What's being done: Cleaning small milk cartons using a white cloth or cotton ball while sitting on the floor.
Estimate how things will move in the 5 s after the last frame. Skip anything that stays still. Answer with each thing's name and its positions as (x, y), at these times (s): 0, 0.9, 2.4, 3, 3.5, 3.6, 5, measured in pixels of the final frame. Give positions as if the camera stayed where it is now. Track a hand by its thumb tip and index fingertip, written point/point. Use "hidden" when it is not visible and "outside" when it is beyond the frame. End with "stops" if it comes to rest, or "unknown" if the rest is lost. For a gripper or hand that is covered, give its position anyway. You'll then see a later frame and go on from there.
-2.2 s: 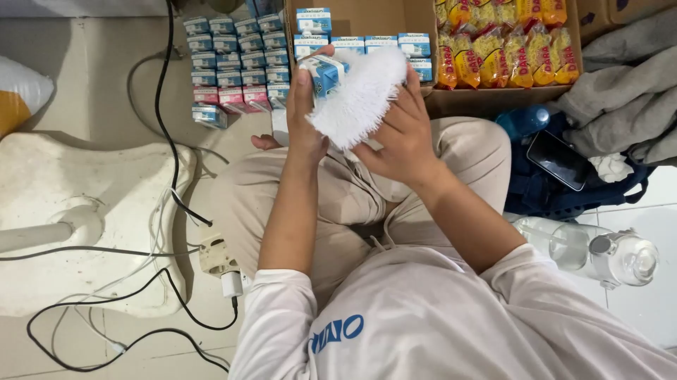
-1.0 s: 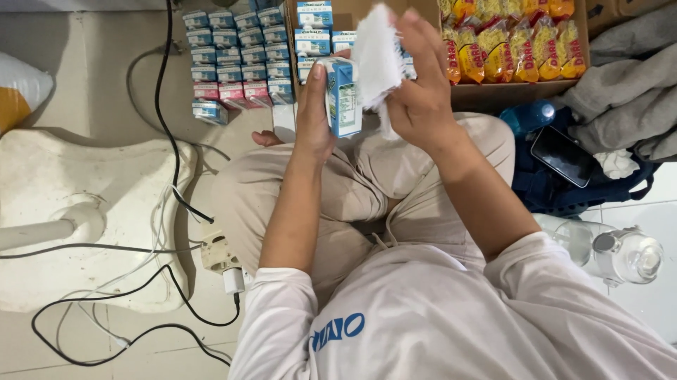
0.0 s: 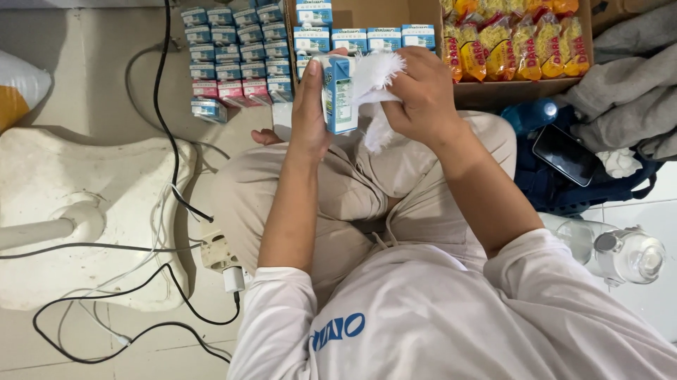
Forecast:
small blue milk carton: (338, 94) (342, 87) (333, 112) (335, 114) (325, 100) (333, 91) (344, 100)
fluffy white cloth: (376, 84) (379, 97) (361, 103) (360, 104) (402, 83) (413, 71) (378, 85)
left hand: (312, 66)/(344, 54) (326, 72)/(331, 47) (339, 145)/(337, 76) (343, 125)/(333, 92) (305, 92)/(332, 62) (304, 79)/(347, 56) (334, 96)/(356, 66)
right hand: (387, 91)/(389, 83) (379, 114)/(375, 94) (346, 144)/(348, 90) (345, 136)/(344, 87) (405, 88)/(409, 65) (407, 83)/(410, 54) (390, 103)/(372, 85)

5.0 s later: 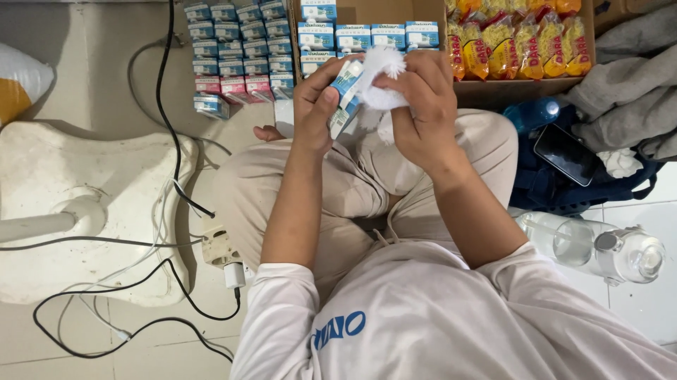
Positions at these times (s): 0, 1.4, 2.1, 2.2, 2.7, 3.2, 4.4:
small blue milk carton: (345, 97) (338, 88) (350, 78) (318, 90) (325, 87) (332, 94) (312, 48)
fluffy white cloth: (381, 82) (371, 110) (346, 148) (392, 108) (412, 72) (408, 63) (331, 115)
left hand: (335, 93)/(358, 62) (352, 91)/(349, 52) (317, 75)/(341, 65) (275, 62)/(329, 45) (290, 67)/(302, 12) (298, 71)/(321, 58) (276, 61)/(320, 45)
right hand: (392, 101)/(375, 83) (384, 107)/(366, 95) (382, 139)/(355, 132) (420, 109)/(441, 90) (438, 58)/(434, 37) (432, 78)/(433, 48) (356, 157)/(338, 151)

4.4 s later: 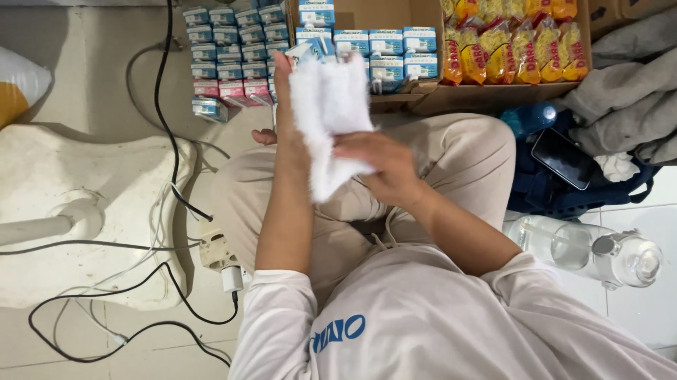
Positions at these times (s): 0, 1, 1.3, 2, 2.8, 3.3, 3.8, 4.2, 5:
small blue milk carton: (312, 53) (334, 93) (338, 95) (343, 100) (335, 93) stops
fluffy white cloth: (331, 118) (435, 83) (370, 91) (380, 91) (362, 109) (362, 101) (358, 136) (362, 123) (364, 121)
left hand: (277, 66)/(321, 50) (293, 60)/(346, 50) (303, 66)/(330, 61) (307, 68)/(342, 60) (303, 66)/(337, 61) (301, 66)/(337, 64) (300, 67)/(331, 63) (310, 72)/(337, 60) (314, 74)/(338, 58)
right hand: (356, 161)/(338, 154) (441, 88)/(463, 57) (384, 117)/(370, 93) (344, 154)/(382, 105) (360, 132)/(369, 115) (356, 129)/(368, 101) (365, 138)/(369, 138) (350, 141)/(363, 126) (348, 128)/(358, 124)

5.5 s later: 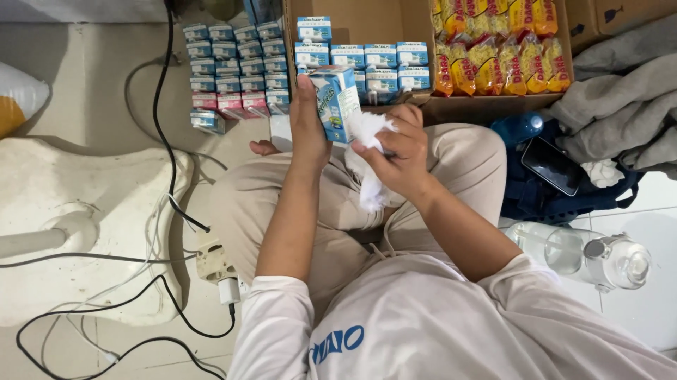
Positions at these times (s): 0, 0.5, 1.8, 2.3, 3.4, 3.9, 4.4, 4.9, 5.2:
fluffy white cloth: (369, 139) (364, 119) (346, 137) (343, 111) (345, 147) (343, 120) (340, 148) (348, 108) (345, 139)
left hand: (298, 81)/(329, 70) (309, 81)/(337, 80) (282, 74)/(332, 79) (294, 79)/(328, 74) stops
right hand: (352, 140)/(374, 149) (330, 142)/(362, 120) (339, 132)/(354, 141) (338, 143)/(348, 118) (350, 148)/(351, 147) (345, 150)/(349, 130) (347, 146)/(352, 148) (340, 144)/(351, 114) (353, 143)/(356, 146)

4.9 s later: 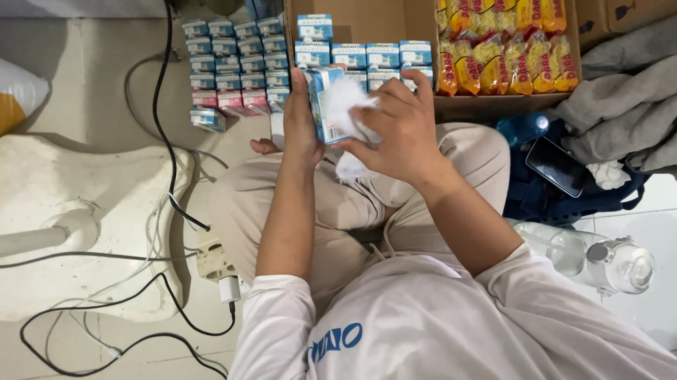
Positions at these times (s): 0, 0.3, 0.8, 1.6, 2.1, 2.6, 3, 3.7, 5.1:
small blue milk carton: (325, 103) (329, 104) (327, 101) (328, 105) (327, 105) (333, 102) (335, 91) (327, 93) (323, 98)
fluffy white cloth: (349, 108) (345, 139) (342, 118) (353, 105) (355, 107) (352, 122) (346, 122) (346, 124) (341, 132)
left hand: (291, 74)/(335, 71) (292, 76)/(337, 70) (296, 81)/(328, 84) (295, 79)/(327, 81) (296, 79)/(327, 81) (302, 79)/(338, 87) (301, 76)/(336, 84) (295, 76)/(329, 69) (286, 76)/(324, 68)
right hand: (340, 144)/(351, 114) (353, 143)/(356, 146) (335, 139)/(345, 123) (340, 141)/(354, 112) (339, 135)/(354, 104) (342, 137)/(351, 118) (332, 146)/(347, 123) (341, 146)/(341, 130) (354, 158)/(343, 133)

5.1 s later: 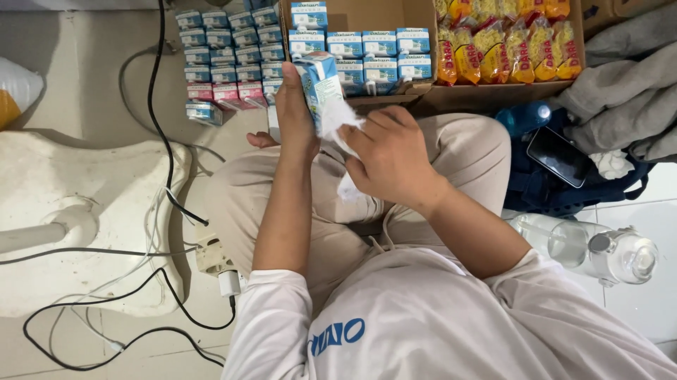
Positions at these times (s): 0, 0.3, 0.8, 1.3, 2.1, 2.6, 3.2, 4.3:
small blue milk carton: (322, 91) (320, 92) (315, 83) (324, 87) (336, 77) (331, 84) (322, 76) (329, 81)
fluffy white cloth: (340, 127) (339, 111) (335, 126) (341, 111) (360, 94) (355, 89) (346, 100) (346, 79)
left hand: (283, 69)/(323, 60) (286, 72)/(328, 63) (271, 64)/(316, 64) (283, 60)/(323, 68) (302, 45)/(336, 50) (296, 51)/(329, 52) (283, 45)/(323, 56) (292, 46)/(329, 60)
right hand: (354, 153)/(342, 128) (352, 143)/(341, 114) (353, 152)/(339, 129) (353, 135)/(345, 119) (371, 117)/(366, 108) (367, 113)/(360, 102) (362, 120)/(351, 109) (365, 99)/(349, 87)

